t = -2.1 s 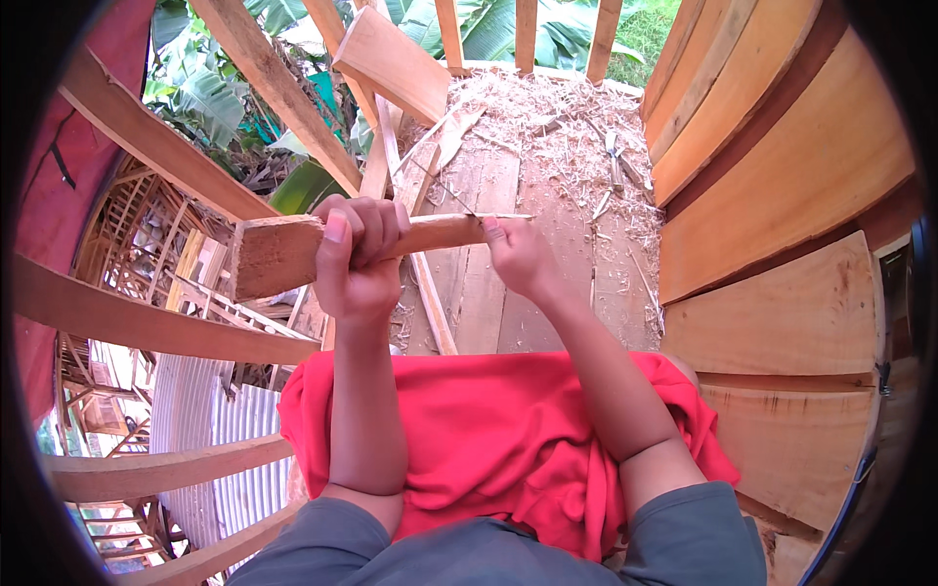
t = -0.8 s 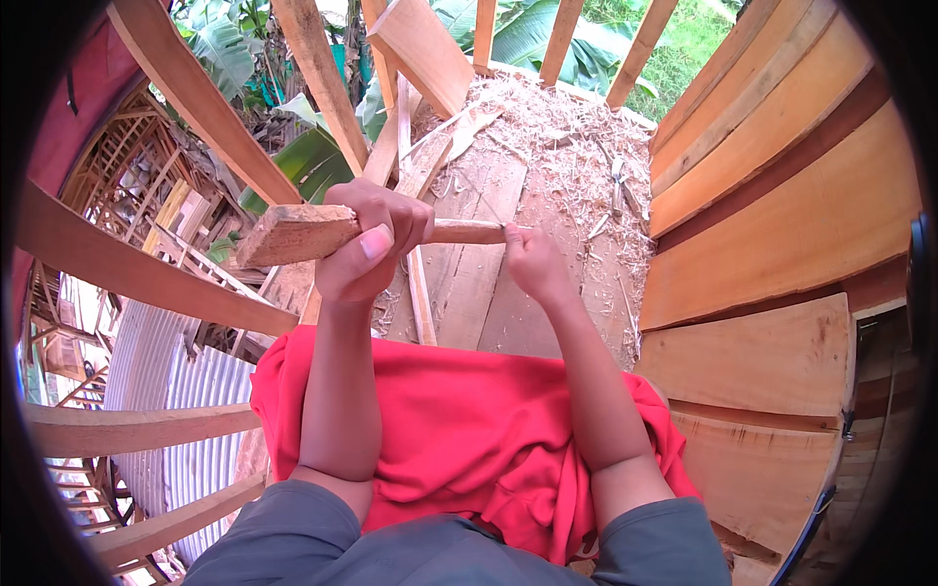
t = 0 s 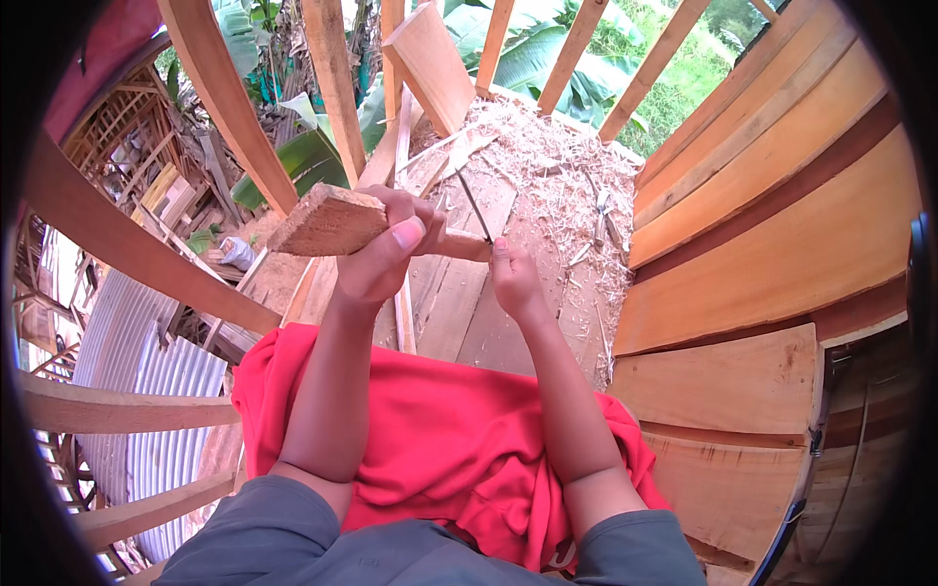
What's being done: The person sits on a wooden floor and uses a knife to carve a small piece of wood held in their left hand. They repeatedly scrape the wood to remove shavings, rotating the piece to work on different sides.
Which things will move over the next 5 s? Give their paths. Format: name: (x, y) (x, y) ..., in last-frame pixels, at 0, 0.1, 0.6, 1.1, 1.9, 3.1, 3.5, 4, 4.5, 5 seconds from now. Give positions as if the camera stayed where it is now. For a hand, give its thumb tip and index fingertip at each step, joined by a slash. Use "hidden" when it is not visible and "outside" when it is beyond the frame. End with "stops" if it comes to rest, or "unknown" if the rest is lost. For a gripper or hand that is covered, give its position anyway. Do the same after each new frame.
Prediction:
long tapered piece of wood: (410, 234) (400, 239) (413, 230) (442, 254) (446, 280) (436, 273) (436, 267) (453, 266) (451, 272) (449, 273)
carving knife: (487, 234) (472, 241) (472, 240) (488, 241) (528, 312) (533, 339) stops
left hand: (412, 234)/(381, 251) (392, 233)/(366, 250) (381, 204)/(360, 229) (427, 253)/(395, 264) (418, 255)/(393, 270) (391, 250)/(370, 261) (368, 243)/(350, 259) (374, 245)/(355, 260) (389, 254)/(368, 266) (389, 254)/(365, 266)
right hand: (495, 243)/(490, 268) (484, 245)/(485, 272) (486, 246)/(481, 279) (509, 249)/(501, 270) (527, 324)/(535, 318) (722, 489)/(757, 463) (706, 351)/(717, 347) (789, 513)/(801, 512) (763, 528)/(789, 538) (758, 526)/(798, 513)

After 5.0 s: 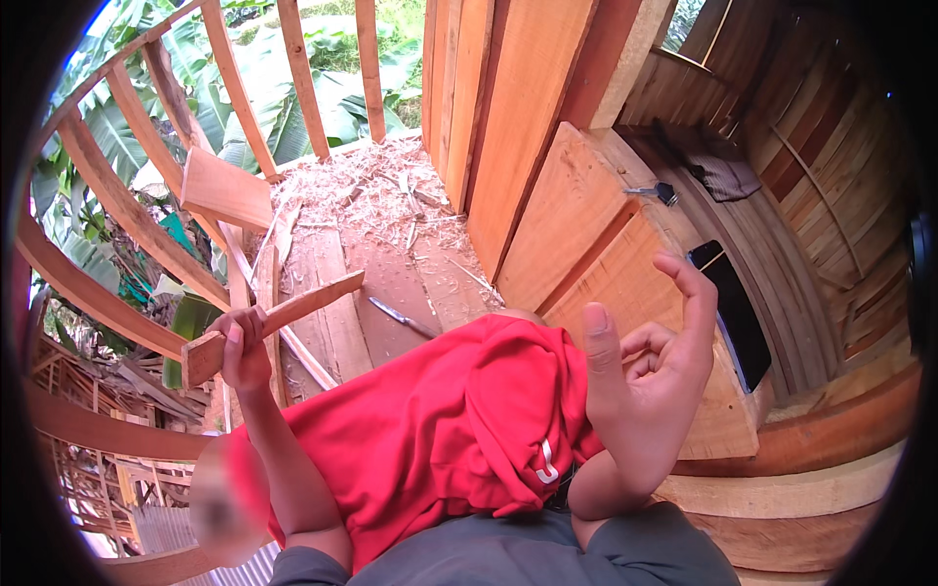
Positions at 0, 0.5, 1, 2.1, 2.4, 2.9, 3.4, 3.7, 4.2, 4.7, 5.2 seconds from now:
long tapered piece of wood: (280, 315) (284, 310) (270, 309) (249, 300) (255, 299) (257, 299) (261, 298) (265, 297) (265, 297) (266, 297) (255, 304)
carving knife: (403, 318) (403, 318) (390, 313) (351, 274) (348, 284) (352, 281) (342, 285) (341, 284) (339, 284) (343, 286) (378, 219)
left hand: (236, 327)/(236, 346) (233, 330)/(233, 348) (221, 331)/(225, 350) (231, 325)/(232, 342) (236, 328)/(234, 343) (240, 329)/(237, 344) (243, 330)/(239, 344) (250, 330)/(244, 344) (250, 331)/(244, 345) (255, 332)/(253, 344) (245, 327)/(246, 341)
right hand: (599, 304)/(665, 260) (475, 278)/(510, 247) (389, 338)/(400, 317) (353, 280)/(358, 285) (352, 288)/(357, 295) (355, 286)/(357, 288) (348, 288)/(351, 292) (340, 287)/(359, 301) (338, 283)/(355, 304) (340, 279)/(357, 299) (376, 226)/(390, 240)

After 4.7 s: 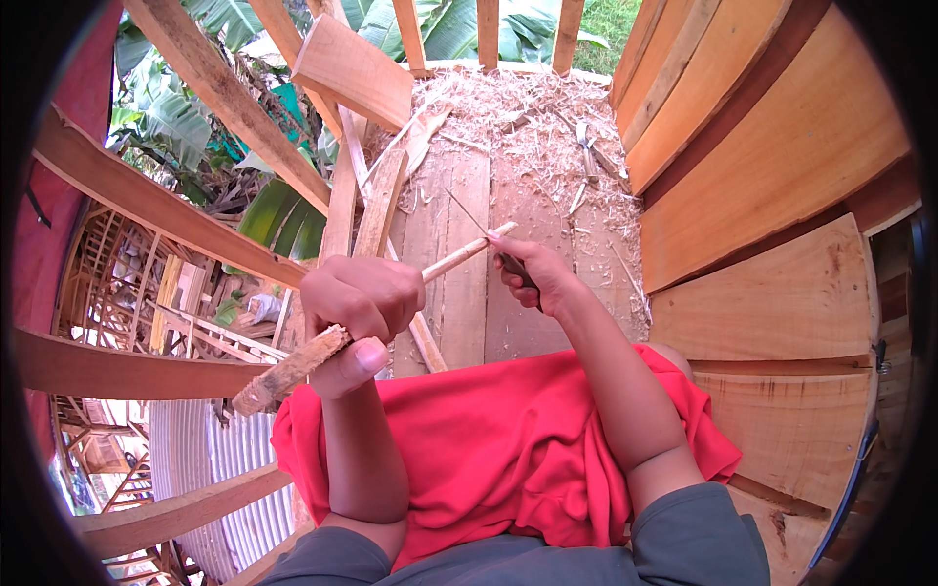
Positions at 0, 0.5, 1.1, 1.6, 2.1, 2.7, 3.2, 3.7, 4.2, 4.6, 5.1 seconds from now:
long tapered piece of wood: (412, 283) (387, 287) (357, 292) (382, 281) (393, 272) (373, 279) (383, 284) (352, 270) (359, 283) (345, 271) (345, 285)
carving knife: (492, 243) (568, 178) (650, 141) (603, 174) (523, 228) (453, 243) (485, 224) (457, 228) (443, 236) (447, 236) (451, 231)
left hand: (383, 358)/(366, 348) (362, 336)/(352, 331) (366, 309)/(354, 317) (357, 325)/(352, 325) (346, 320)/(339, 324) (317, 318)/(318, 321) (346, 331)/(344, 334) (295, 283)/(306, 303) (325, 303)/(330, 317) (291, 264)/(302, 291) (314, 276)/(315, 301)
right hand: (493, 234)/(506, 266) (564, 187)/(571, 208) (647, 165)/(652, 151) (595, 186)/(609, 205) (521, 221)/(529, 248) (466, 245)/(487, 263) (497, 232)/(507, 258) (469, 240)/(489, 265) (455, 246)/(479, 272) (451, 242)/(473, 262) (463, 241)/(486, 263)

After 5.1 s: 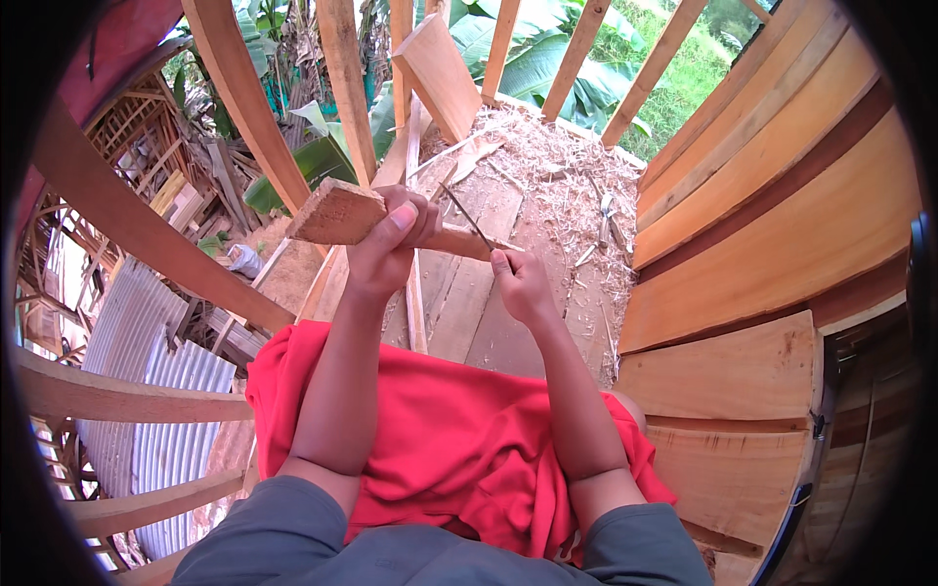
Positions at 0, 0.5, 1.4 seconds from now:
carving knife: (487, 240) (510, 237) (527, 238)
left hand: (409, 214)/(386, 237) (451, 250)/(417, 261) (438, 235)/(407, 255)
right hand: (494, 251)/(504, 277) (512, 249)/(517, 270) (518, 247)/(516, 265)

